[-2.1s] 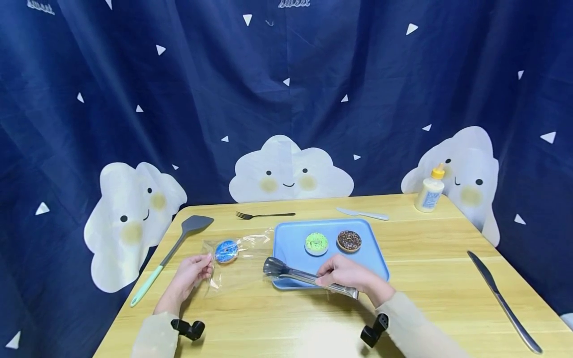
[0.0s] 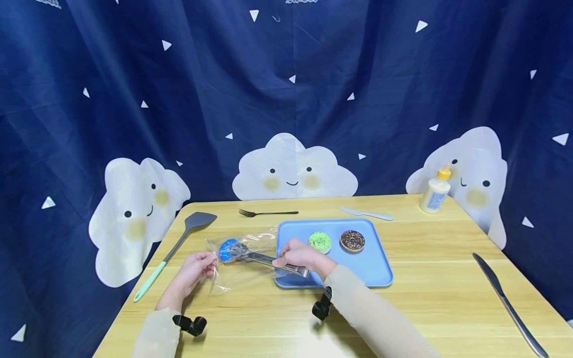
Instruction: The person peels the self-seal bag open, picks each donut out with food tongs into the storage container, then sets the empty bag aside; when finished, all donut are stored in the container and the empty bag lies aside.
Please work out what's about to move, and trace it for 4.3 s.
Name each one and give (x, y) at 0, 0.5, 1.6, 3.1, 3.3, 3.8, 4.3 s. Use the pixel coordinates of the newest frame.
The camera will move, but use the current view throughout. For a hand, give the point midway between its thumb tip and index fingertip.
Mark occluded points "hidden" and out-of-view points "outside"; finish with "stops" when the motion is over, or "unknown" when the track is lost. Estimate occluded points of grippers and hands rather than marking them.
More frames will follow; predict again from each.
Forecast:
metal food tongs: (267, 261) (271, 261) (291, 264) (336, 268) (336, 268) (346, 272) (392, 259)
blue frosted donut: (229, 251) (228, 251) (244, 252) (291, 247) stops
left hand: (215, 259) (212, 256) (209, 256) (194, 265) stops
right hand: (272, 266) (277, 267) (298, 270) (342, 276) (343, 276) (354, 280) (401, 266)

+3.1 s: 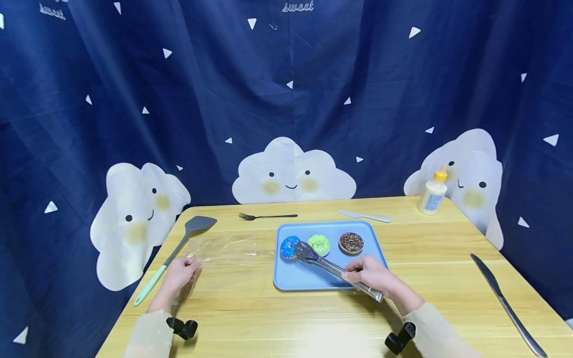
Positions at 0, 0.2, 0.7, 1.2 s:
metal food tongs: (335, 270) (335, 269) (345, 273) (390, 260)
right hand: (341, 277) (341, 277) (352, 281) (398, 266)

